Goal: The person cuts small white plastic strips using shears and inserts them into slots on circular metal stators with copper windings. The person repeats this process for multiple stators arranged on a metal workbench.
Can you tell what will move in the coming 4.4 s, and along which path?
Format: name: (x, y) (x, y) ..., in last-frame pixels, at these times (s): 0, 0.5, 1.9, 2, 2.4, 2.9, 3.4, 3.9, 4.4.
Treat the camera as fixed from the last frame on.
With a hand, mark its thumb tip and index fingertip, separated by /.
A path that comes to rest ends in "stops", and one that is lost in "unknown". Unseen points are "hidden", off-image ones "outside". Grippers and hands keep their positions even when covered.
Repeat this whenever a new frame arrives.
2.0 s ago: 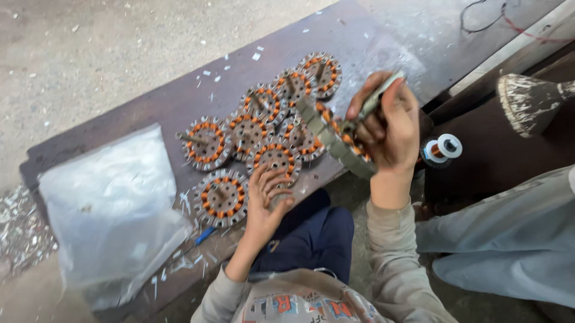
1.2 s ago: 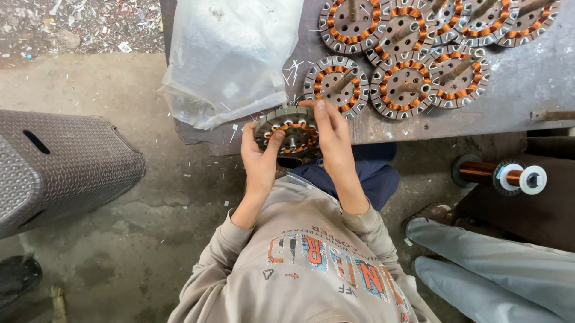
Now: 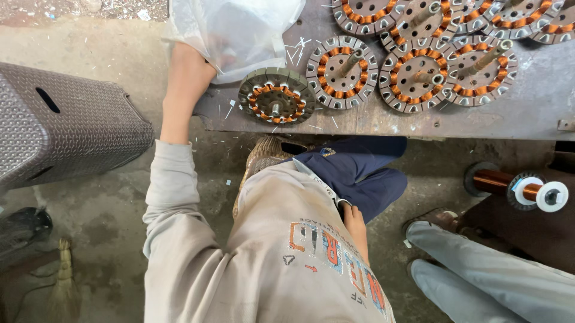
metal shears: (336, 197) (345, 202) (257, 164) stops
translucent plastic bag: (235, 34) (213, 78) stops
small white plastic strip: hidden (190, 113) (231, 143) (233, 145) (239, 149) (237, 150) (226, 147) (224, 144) (219, 136)
left hand: (231, 56)/(225, 42) (182, 107)/(174, 98) (230, 146)/(227, 140) (230, 147)/(228, 143) (235, 152)/(232, 146) (234, 153)/(231, 148) (229, 154)/(222, 142) (229, 147)/(224, 138) (221, 140)/(216, 129)
right hand: (341, 216)/(342, 205) (355, 218)/(355, 207) (244, 186)/(261, 172) (245, 185)/(262, 173) (252, 178)/(263, 174) (254, 174)/(258, 170) (251, 176)/(268, 176) (255, 179)/(270, 177) (253, 189)/(264, 182)

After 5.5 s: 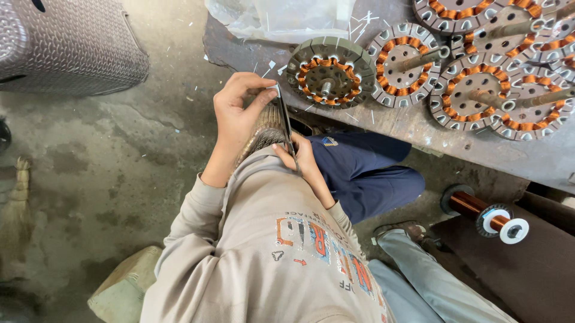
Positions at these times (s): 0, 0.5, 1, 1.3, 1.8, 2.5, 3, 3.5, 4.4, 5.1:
metal shears: (287, 127) (285, 126) (286, 125) (286, 128) (285, 126) (286, 128) (286, 127) (286, 125) (311, 173) (311, 173)
small white plastic strip: (274, 90) (271, 90) (271, 82) (273, 87) (256, 84) (275, 89) (276, 91) (276, 90) (331, 125) (350, 153)
left hand: (271, 94)/(268, 84) (269, 96)/(266, 83) (271, 88)/(269, 77) (272, 91)/(271, 80) (268, 88)/(263, 81) (272, 91)/(268, 81) (272, 90)/(272, 83) (272, 90)/(272, 83) (321, 130)/(325, 121) (340, 152)/(349, 142)
right hand: (271, 143)/(280, 144) (270, 146)/(274, 135) (268, 148)/(280, 145) (267, 146)/(278, 143) (269, 147)/(273, 125) (268, 147)/(273, 132) (269, 148)/(284, 149) (273, 142)/(278, 139) (337, 144)/(346, 133) (349, 162)/(356, 161)

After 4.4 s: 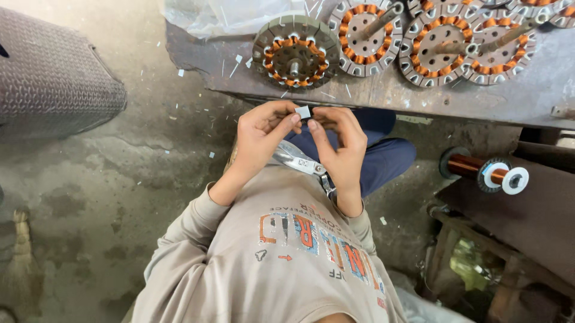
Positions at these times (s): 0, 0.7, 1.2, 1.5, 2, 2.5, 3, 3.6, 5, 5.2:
copper-wound stator with shaft: (295, 52) (295, 52) (295, 52) (295, 52) (297, 67) (310, 65) (316, 82) (319, 85) (323, 82) (316, 86)
small white plastic strip: (304, 112) (326, 133) (318, 141) (305, 137) (305, 48) (320, 55) (324, 84) (326, 90) (337, 88) (332, 92)
left hand: (295, 119)/(297, 110) (317, 135)/(323, 123) (315, 144)/(314, 141) (299, 138)/(291, 136) (288, 21)/(293, 10) (293, 51)/(301, 46) (307, 83)/(310, 70) (308, 88)/(311, 77) (320, 77)/(324, 68) (327, 104)/(323, 73)
right hand: (313, 128)/(319, 117) (327, 143)/(334, 140) (324, 141)/(327, 138) (307, 146)/(308, 134) (304, 54)/(314, 49) (316, 63)/(327, 58) (324, 89)/(334, 84) (328, 91)/(341, 92) (329, 95)/(351, 82) (328, 96)/(339, 70)

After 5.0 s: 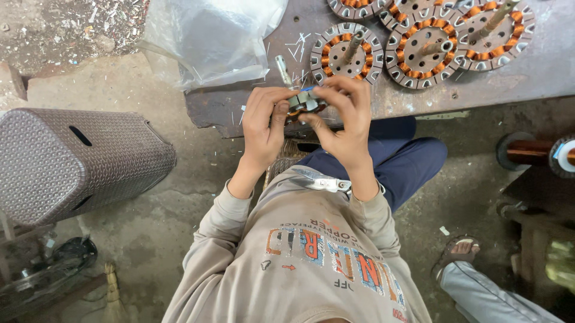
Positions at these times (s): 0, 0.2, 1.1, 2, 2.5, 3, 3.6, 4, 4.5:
copper-wound stator with shaft: (304, 102) (298, 107) (294, 125) (273, 84) stops
metal shears: (332, 185) (332, 185) (332, 185) (332, 185) (341, 183) (336, 184) (329, 186) (285, 155) (277, 145)
translucent plastic bag: (214, 41) (214, 41) (214, 41) (224, 44) (225, 37) (225, 35) (212, 38) (169, 70) (169, 70)
small white plastic strip: (311, 105) (308, 110) (301, 129) hidden hidden hidden hidden hidden hidden
small white plastic strip: hidden hidden hidden hidden hidden hidden hidden (182, 78) (241, 128)
left hand: (290, 99)/(293, 91) (306, 121)/(294, 95) (298, 140)/(290, 124) (190, 51)/(188, 38) (229, 36)/(216, 29) (238, 19)/(229, 8) (198, 37)/(196, 27) (190, 86)/(181, 80) (243, 131)/(239, 124)
right hand: (307, 113)/(321, 97) (305, 113)/(309, 89) (300, 134)/(306, 119) (359, 203)/(356, 182) (348, 198)/(360, 190) (342, 196)/(353, 187) (331, 208)/(344, 200) (284, 187)/(288, 173) (267, 172)/(278, 160)

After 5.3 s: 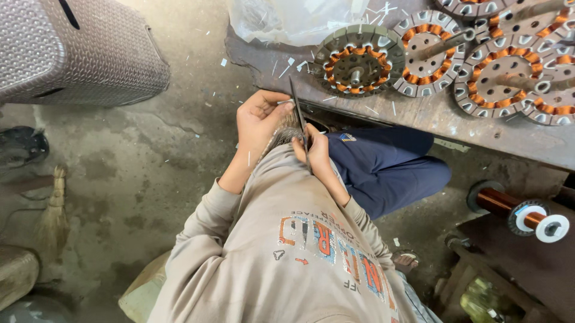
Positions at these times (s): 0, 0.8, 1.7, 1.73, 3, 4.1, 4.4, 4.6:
small white plastic strip: (289, 101) (277, 89) (285, 84) (285, 85) (276, 88) (283, 83) stops
left hand: (288, 106)/(286, 99) (283, 94)/(282, 76) (282, 89)/(282, 78) (282, 89)/(282, 78) (278, 94)/(274, 83) (280, 89)/(278, 76) (279, 88)/(277, 81) (279, 89)/(277, 81)
right hand: (293, 137)/(301, 140) (281, 144)/(290, 135) (282, 150)/(297, 149) (282, 149)/(297, 149) (283, 147)/(284, 133) (280, 146)/(287, 138) (282, 145)/(293, 144) (285, 140)/(294, 141)

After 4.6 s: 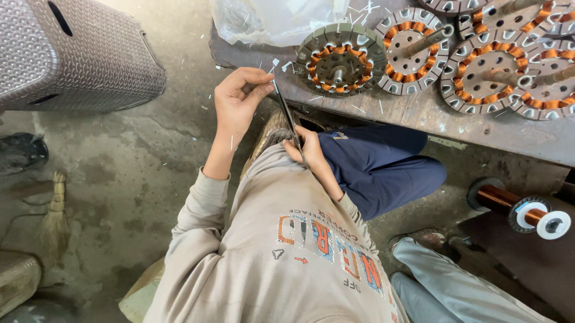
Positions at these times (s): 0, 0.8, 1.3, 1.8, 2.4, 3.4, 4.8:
copper-wound stator with shaft: (341, 60) (341, 60) (341, 60) (341, 60) (377, 54) (384, 106) (372, 119)
metal shears: (288, 118) (325, 178) stops
small white plastic strip: (272, 83) (334, 121) (353, 147) (337, 139) (380, 32) (397, 123) (394, 122)
left hand: (269, 87)/(267, 80) (324, 126)/(327, 116) (344, 146)/(351, 139) (330, 137)/(323, 131) (361, 37)/(373, 11) (372, 121)/(393, 102) (379, 136)/(394, 108)
right hand: (279, 138)/(288, 139) (345, 156)/(350, 148) (359, 147)/(362, 140) (338, 145)/(342, 135) (379, 40)/(392, 31) (390, 124)/(413, 119) (388, 129)/(414, 120)

